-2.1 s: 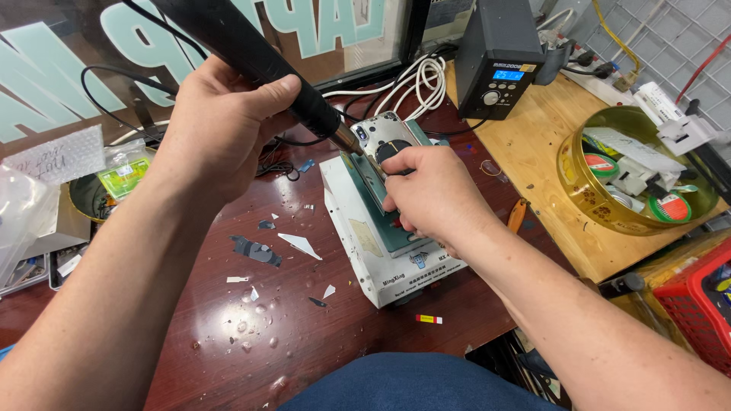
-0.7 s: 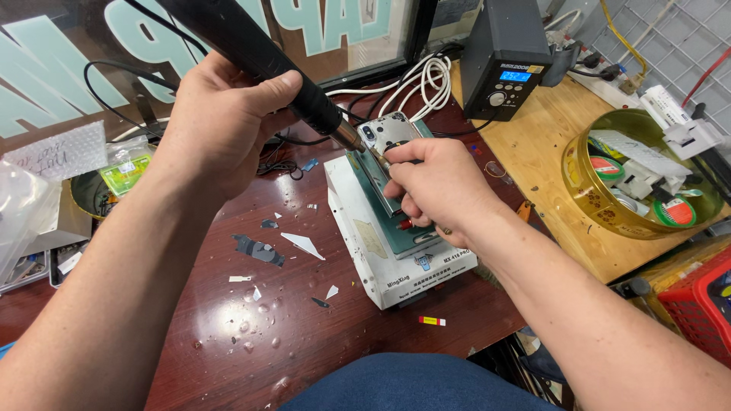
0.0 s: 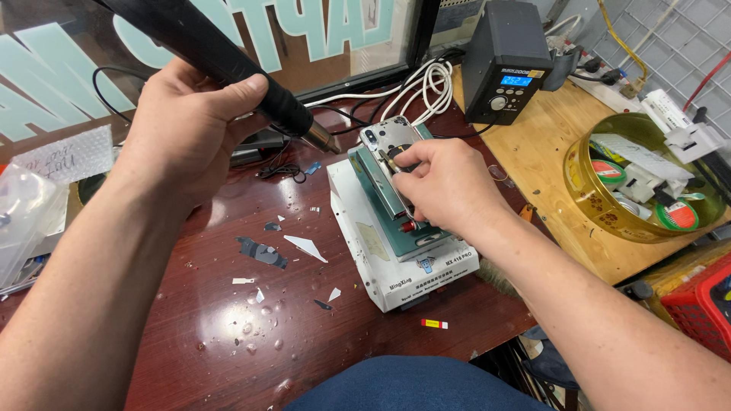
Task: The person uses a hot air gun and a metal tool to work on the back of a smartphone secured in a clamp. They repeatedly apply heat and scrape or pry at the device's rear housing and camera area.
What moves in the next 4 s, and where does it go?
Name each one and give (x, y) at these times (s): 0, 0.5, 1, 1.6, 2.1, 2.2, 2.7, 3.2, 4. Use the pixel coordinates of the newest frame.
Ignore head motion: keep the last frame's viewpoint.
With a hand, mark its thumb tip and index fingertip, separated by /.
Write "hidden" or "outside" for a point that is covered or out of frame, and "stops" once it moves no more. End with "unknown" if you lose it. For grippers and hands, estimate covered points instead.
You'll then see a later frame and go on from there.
black hot air gun: (217, 59) (259, 46) (268, 49) (254, 46) (262, 49) stops
thin metal scraper knife: (397, 175) (394, 170) (397, 163) (395, 165) (391, 165) (394, 166) (387, 165) stops
left hand: (259, 81)/(253, 67) (296, 72)/(289, 56) (301, 71)/(296, 60) (288, 66)/(283, 51) (298, 71)/(290, 57) (298, 72)/(292, 61) (302, 71)/(293, 59) stops
right hand: (398, 182)/(397, 168) (399, 178)/(399, 171) (406, 167)/(400, 164) (403, 172)/(402, 166) (400, 172)/(401, 170) (402, 175)/(403, 171) (393, 173)/(400, 174) (390, 172)/(395, 179) (387, 170)/(391, 169)

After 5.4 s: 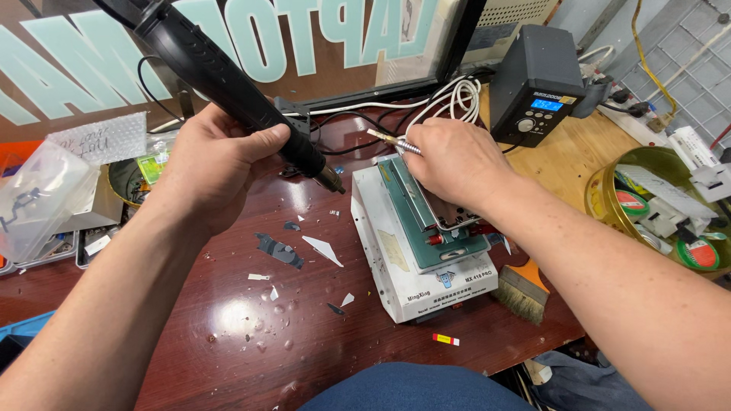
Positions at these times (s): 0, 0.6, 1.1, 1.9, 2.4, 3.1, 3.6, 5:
black hot air gun: (232, 94) (233, 116) (243, 163) (255, 112) (298, 72) (376, 66) (411, 70) (409, 58)
thin metal scraper knife: (409, 147) (494, 134) (540, 234) (561, 252) (500, 217) (486, 213) (480, 205) (470, 185)
left hand: (283, 129)/(282, 118) (275, 155)/(272, 140) (267, 194)/(268, 191) (283, 142)/(290, 133) (331, 104)/(336, 103) (402, 100)/(403, 86) (441, 106)/(434, 82) (437, 90)/(430, 68)
right hand: (408, 152)/(418, 151) (489, 148)/(484, 135) (528, 213)/(517, 195) (528, 204)/(525, 198) (498, 227)/(497, 214) (496, 229)/(487, 216) (493, 220)/(484, 207) (483, 198)/(470, 185)

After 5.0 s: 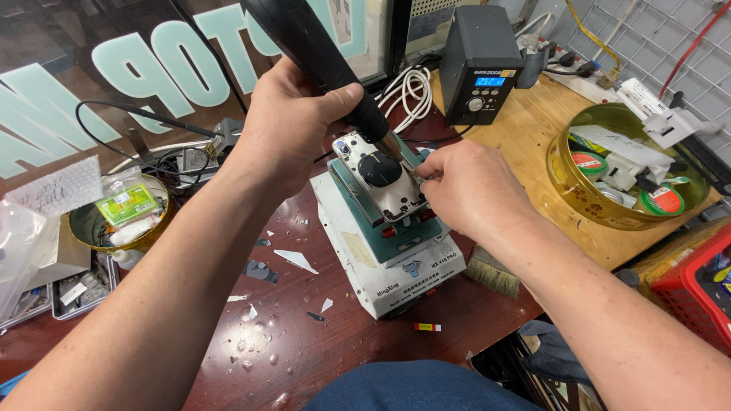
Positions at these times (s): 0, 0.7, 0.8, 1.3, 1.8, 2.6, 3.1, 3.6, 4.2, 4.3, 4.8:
black hot air gun: (322, 64) (320, 67) (319, 66) (316, 66) (315, 67) (313, 60) (307, 56) (295, 56) stops
thin metal scraper knife: (416, 175) (422, 183) (422, 183) (420, 183) (415, 178) (408, 168) (401, 160) (390, 150) (385, 144) (384, 143) (384, 136)
left hand: (356, 90)/(347, 70) (350, 91)/(343, 71) (348, 90)/(339, 72) (348, 88)/(339, 70) (347, 91)/(338, 70) (341, 87)/(334, 70) (333, 84)/(325, 68) (326, 76)/(315, 59) (323, 74)/(310, 58) (322, 74)/(310, 59) (319, 67)/(307, 53)
right hand: (430, 186)/(417, 175) (439, 195)/(429, 184) (437, 197)/(429, 183) (434, 199)/(426, 183) (433, 190)/(420, 177) (422, 176)/(408, 165) (415, 169)/(402, 160) (405, 158)/(389, 149) (399, 153)/(383, 143) (398, 153)/(383, 142) (399, 146)/(384, 137)

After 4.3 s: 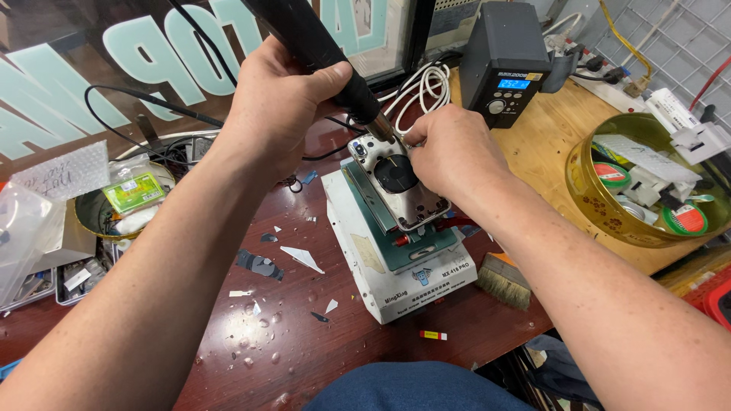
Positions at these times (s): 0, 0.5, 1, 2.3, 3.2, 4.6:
black hot air gun: (314, 48) (312, 43) (312, 32) (174, 131) (203, 201) (231, 248)
thin metal scraper knife: (404, 143) (404, 135) (404, 127) (491, 81) (538, 170) (465, 146)
left hand: (345, 67)/(332, 49) (342, 59)/(330, 43) (336, 44)/(324, 29) (225, 171)/(217, 165) (235, 242)/(234, 226) (279, 284)/(266, 264)
right hand: (417, 155)/(403, 142) (420, 147)/(404, 136) (424, 136)/(410, 126) (464, 109)/(469, 107) (503, 178)/(504, 173) (447, 167)/(438, 160)

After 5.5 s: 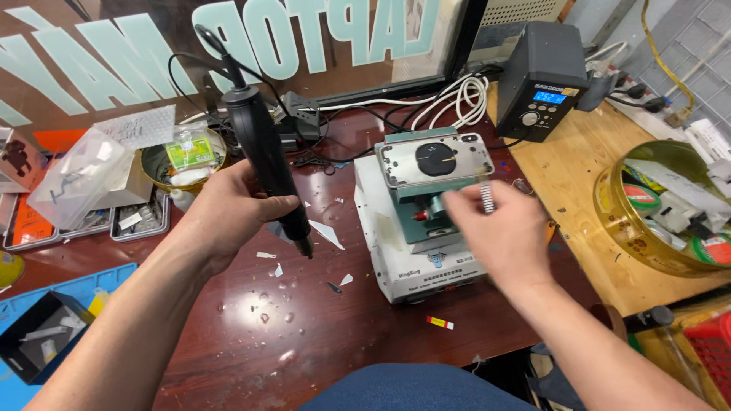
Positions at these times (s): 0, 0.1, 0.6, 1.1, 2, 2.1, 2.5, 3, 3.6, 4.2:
black hot air gun: (268, 163) (272, 156) (260, 150) (256, 138) (279, 73) (283, 73) (291, 72) (293, 75) (303, 69) (290, 74)
thin metal scraper knife: (487, 198) (540, 191) (533, 201) (531, 219) (417, 217) (417, 218) (416, 215) stops
green phone clamp: (432, 203) (439, 207) (437, 211) (405, 200) stops
left hand: (293, 202)/(291, 186) (294, 199)/(293, 182) (283, 192)/(284, 174) (286, 178)/(287, 163) (317, 115)/(318, 102) (322, 114)/(322, 100) (327, 117)/(331, 100) (330, 115)/(330, 100) (340, 107)/(337, 93) (329, 124)/(326, 107)
right hand: (457, 200)/(469, 201) (498, 186)/(500, 179) (489, 214)/(513, 218) (498, 221)/(526, 217) (417, 226)/(417, 202) (416, 226)/(418, 202) (417, 223)/(417, 201) (416, 225)/(412, 204) (412, 223)/(409, 202) (415, 220)/(411, 197)

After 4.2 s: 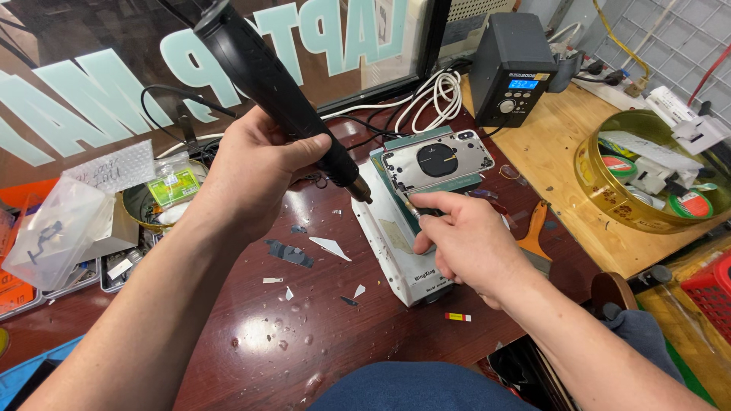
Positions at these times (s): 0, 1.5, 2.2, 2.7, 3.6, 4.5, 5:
black hot air gun: (278, 97) (289, 95) (285, 93) (285, 97) (281, 95) (288, 86) (299, 70)
thin metal scraper knife: (416, 213) (414, 216) (413, 213) (414, 211) (414, 201) (403, 194) (394, 188)
left hand: (324, 141)/(317, 124) (329, 136)/(327, 124) (327, 139)/(324, 125) (328, 140)/(324, 125) (325, 137)/(319, 123) (326, 125)/(324, 104) (331, 100)/(324, 85)
right hand: (421, 221)/(410, 199) (418, 220)/(406, 201) (417, 218)/(407, 199) (417, 218)/(405, 197) (413, 209)/(410, 188) (409, 203)/(397, 185) (402, 197)/(392, 184)

